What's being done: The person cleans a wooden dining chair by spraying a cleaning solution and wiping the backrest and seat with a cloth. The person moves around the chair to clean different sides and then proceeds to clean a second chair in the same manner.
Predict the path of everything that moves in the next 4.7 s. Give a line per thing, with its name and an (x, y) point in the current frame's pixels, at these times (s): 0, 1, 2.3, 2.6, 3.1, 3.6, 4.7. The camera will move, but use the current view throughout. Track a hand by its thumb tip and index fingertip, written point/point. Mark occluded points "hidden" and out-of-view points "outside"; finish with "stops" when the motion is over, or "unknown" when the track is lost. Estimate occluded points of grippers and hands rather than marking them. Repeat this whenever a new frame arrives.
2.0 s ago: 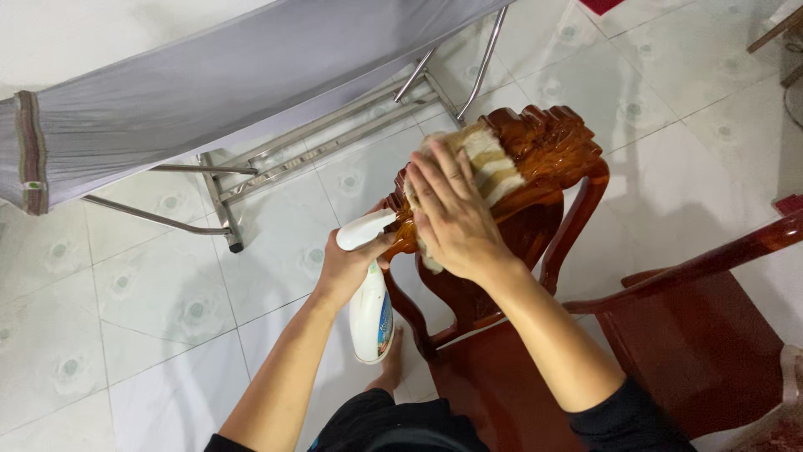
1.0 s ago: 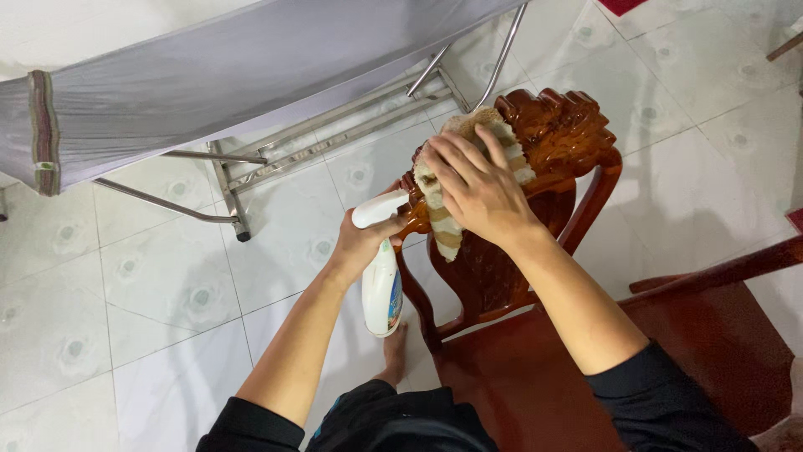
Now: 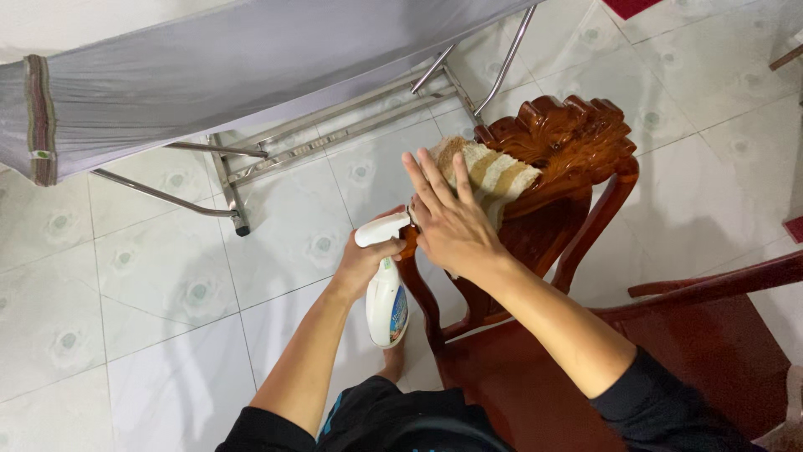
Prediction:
white spray bottle: (385, 291) (377, 272) (467, 233) (465, 228) (453, 227) (456, 225) (459, 233)
tan and white striped cloth: (483, 180) (469, 207) (524, 188) (536, 161) (528, 178) (537, 187) (536, 151)
left hand: (403, 245)/(405, 209) (401, 224)/(394, 178) (529, 182)/(514, 111) (515, 172)/(506, 112) (486, 168)/(485, 107) (480, 167)/(483, 108) (488, 173)/(490, 110)
right hand: (423, 232)/(420, 197) (440, 233)/(414, 209) (535, 128)/(526, 120) (528, 156)/(547, 122) (563, 142)/(553, 141) (576, 152)/(572, 141) (551, 106)/(533, 138)

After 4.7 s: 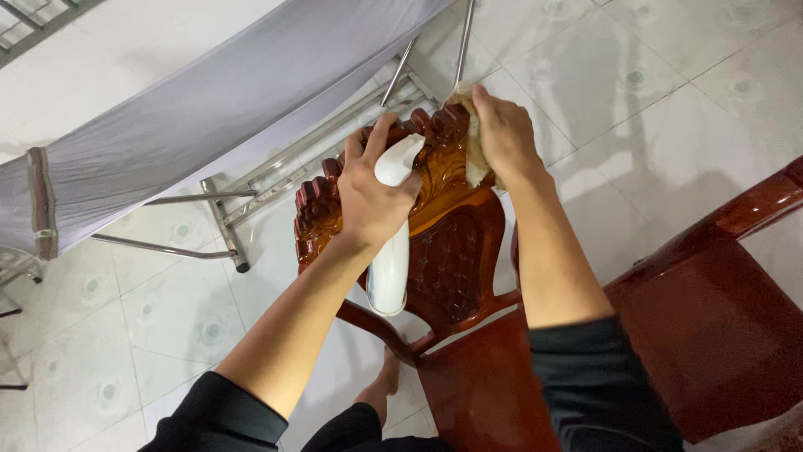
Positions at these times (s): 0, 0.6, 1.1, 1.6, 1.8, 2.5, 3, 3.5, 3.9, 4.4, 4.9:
white spray bottle: (389, 249) (390, 251) (385, 251) (382, 250) (384, 253) (403, 255) (406, 270) (408, 278) (408, 281) stops
tan and white striped cloth: (476, 141) (428, 110) (483, 131) (502, 133) (523, 169) (537, 177) (540, 179) (533, 263) (498, 221) (497, 219) (499, 264)
left hand: (409, 178)/(390, 112) (414, 179)/(391, 114) (418, 174)/(389, 108) (403, 186)/(385, 119) (402, 189)/(387, 128) (413, 194)/(403, 126) (412, 205)/(406, 141) (414, 215)/(408, 155) (417, 212)/(406, 151) stops
right hand: (476, 90)/(473, 127) (431, 102)/(434, 106) (420, 115)/(408, 108) (502, 138)/(513, 121) (548, 160)/(543, 144) (532, 176)/(567, 143) (523, 197)/(551, 162) (514, 260)/(534, 249) (470, 229)/(511, 200) (487, 227)/(521, 197) (499, 250)/(501, 239)

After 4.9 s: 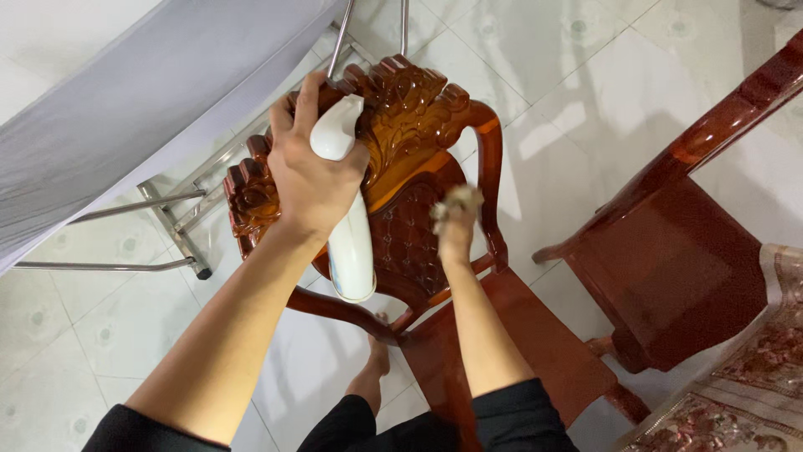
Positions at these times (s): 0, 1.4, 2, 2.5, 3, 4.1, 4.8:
white spray bottle: (348, 226) (258, 284) (231, 324) (227, 312) (240, 312) (262, 294) (264, 305)
tan and white striped cloth: (457, 206) (423, 142) (376, 169) (365, 253) (372, 239) (408, 294) (378, 167)
left hand: (350, 146)/(320, 70) (253, 211)/(193, 122) (256, 257)/(242, 183) (267, 264)/(255, 181) (267, 265)/(248, 179) (262, 241)/(226, 175) (271, 251)/(226, 183)
right hand: (454, 191)/(455, 181) (387, 165)/(408, 143) (342, 198)/(365, 157) (327, 263)/(358, 239) (333, 251)/(362, 228) (411, 264)/(414, 267) (329, 175)/(363, 158)

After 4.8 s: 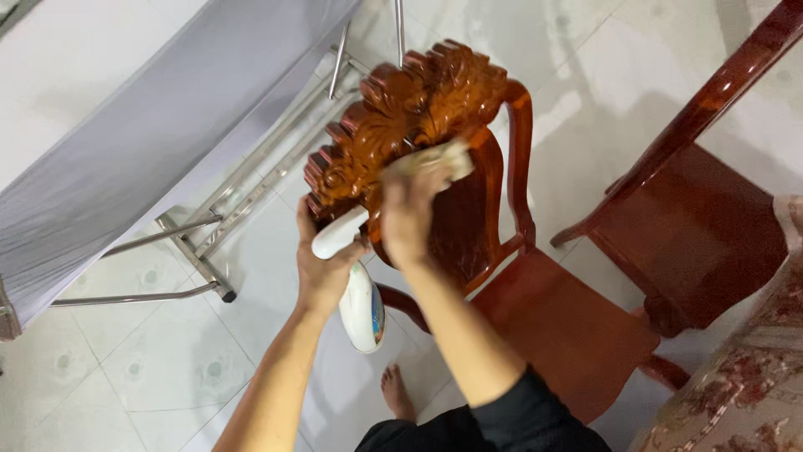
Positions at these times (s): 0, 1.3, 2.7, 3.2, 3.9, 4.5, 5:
white spray bottle: (358, 291) (344, 278) (358, 280) (355, 279) (353, 278) stops
tan and white striped cloth: (433, 166) (471, 256) (405, 257) (449, 286) (416, 205) (439, 182) (443, 185)
left hand: (359, 244)/(313, 192) (341, 236)/(294, 187) (360, 234)/(312, 185) (350, 233)/(312, 182) (348, 233)/(308, 187) (342, 235)/(304, 191) (339, 240)/(303, 194)
right hand: (396, 176)/(416, 161) (486, 220)/(478, 227) (388, 275)/(388, 249) (470, 260)/(457, 263) (389, 202)/(396, 191) (421, 186)/(433, 168) (431, 187)/(432, 179)

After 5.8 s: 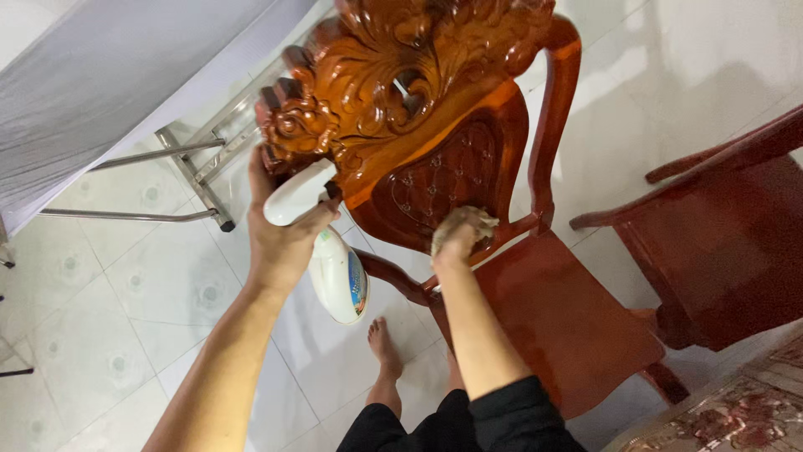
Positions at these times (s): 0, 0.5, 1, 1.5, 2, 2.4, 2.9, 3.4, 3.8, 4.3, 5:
white spray bottle: (333, 257) (292, 292) (297, 256) (297, 286) (309, 293) (358, 264) (477, 184) (510, 141) (569, 167) (634, 179) (762, 146)
tan and white striped cloth: (462, 229) (449, 121) (423, 201) (536, 166) (629, 287) (734, 213) (728, 232) (691, 316) (766, 389) outside (638, 392)
carved wooden dining chair: (444, 182) (444, 182) (444, 182) (444, 182) (444, 182) (444, 182) (555, 327) (580, 345) (479, 358) (535, 361) (587, 309)
left hand: (328, 202)/(280, 137) (317, 242)/(316, 158) (321, 231)/(401, 136) (344, 285)/(446, 202) (356, 319)/(477, 288) (417, 282)/(534, 255) (612, 171)/(707, 124) (632, 150)/(720, 135) (680, 193)/(743, 177) (777, 236)/outside outside
right hand: (489, 204)/(477, 194) (409, 145)/(460, 84) (378, 248)/(366, 199) (466, 188)/(472, 137) (548, 273)/outside (741, 163)/outside (703, 197)/(745, 196) outside (564, 346)/(783, 325) (658, 317)/outside (676, 362)/outside

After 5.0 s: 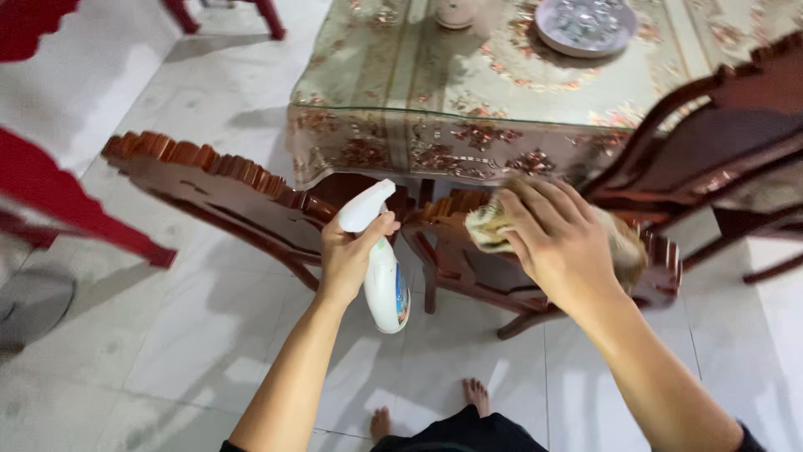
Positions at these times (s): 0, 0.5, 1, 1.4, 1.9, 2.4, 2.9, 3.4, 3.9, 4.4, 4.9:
white spray bottle: (383, 270) (381, 288) (413, 302) (447, 292) (448, 270) (374, 273) (432, 266) (507, 264) (514, 251) (498, 229) (501, 245)
tan and white striped cloth: (540, 232) (493, 239) (487, 234) (611, 266) (615, 262) (517, 232) (590, 210) (673, 217) (681, 215) (659, 204) (677, 223)
carved wooden dining chair: (508, 266) (526, 271) (511, 285) (524, 281) (543, 267) (527, 269) (542, 251) (575, 254) (574, 247) (564, 231) (558, 241)
left hand: (389, 216)/(387, 200) (399, 227)/(397, 205) (458, 268)/(435, 215) (499, 254)/(476, 180) (481, 232)/(465, 182) (375, 215)/(365, 173) (455, 215)/(431, 169) (542, 214)/(523, 172) (556, 196)/(536, 160) (531, 178)/(514, 145) (547, 199)/(531, 160)
right hand: (510, 230)/(503, 189) (434, 234)/(428, 207) (494, 256)/(513, 199) (620, 285)/(680, 246) (618, 267)/(663, 239) (527, 252)/(566, 211) (598, 207)/(634, 174) (675, 211)/(705, 178) (687, 205)/(717, 181) (660, 198)/(690, 171) (698, 212)/(701, 194)

